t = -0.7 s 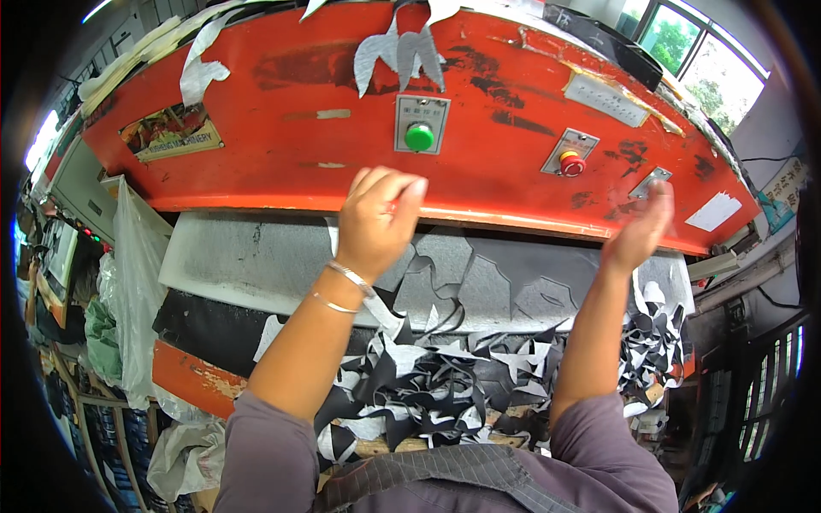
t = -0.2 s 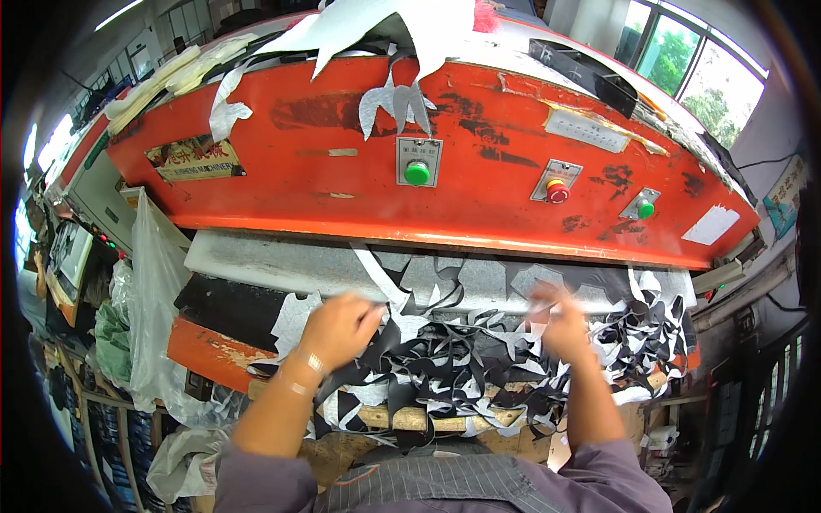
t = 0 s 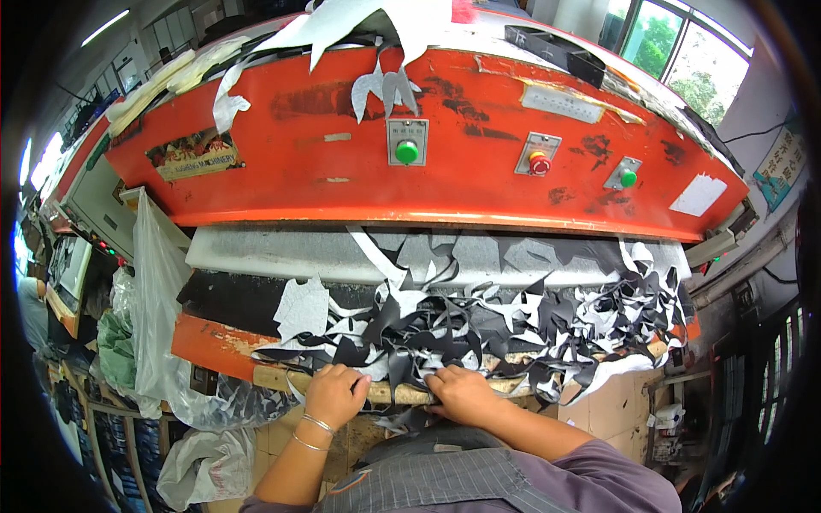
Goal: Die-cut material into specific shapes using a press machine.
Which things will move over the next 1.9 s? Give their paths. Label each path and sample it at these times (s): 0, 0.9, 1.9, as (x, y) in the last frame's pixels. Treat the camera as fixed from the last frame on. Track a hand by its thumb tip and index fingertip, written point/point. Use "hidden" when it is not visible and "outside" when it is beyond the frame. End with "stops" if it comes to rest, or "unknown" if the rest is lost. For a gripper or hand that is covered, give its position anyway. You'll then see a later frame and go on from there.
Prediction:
sliding press table with white cutting board: (430, 285) (441, 268) (441, 268)
metal cutting die: hidden (391, 171) (494, 203)
left hand: (368, 379)/(358, 383) (377, 210)/(372, 192) (383, 246)/(366, 221)
right hand: (434, 412)/(435, 384) (385, 195)/(401, 175) (496, 227)/(500, 209)

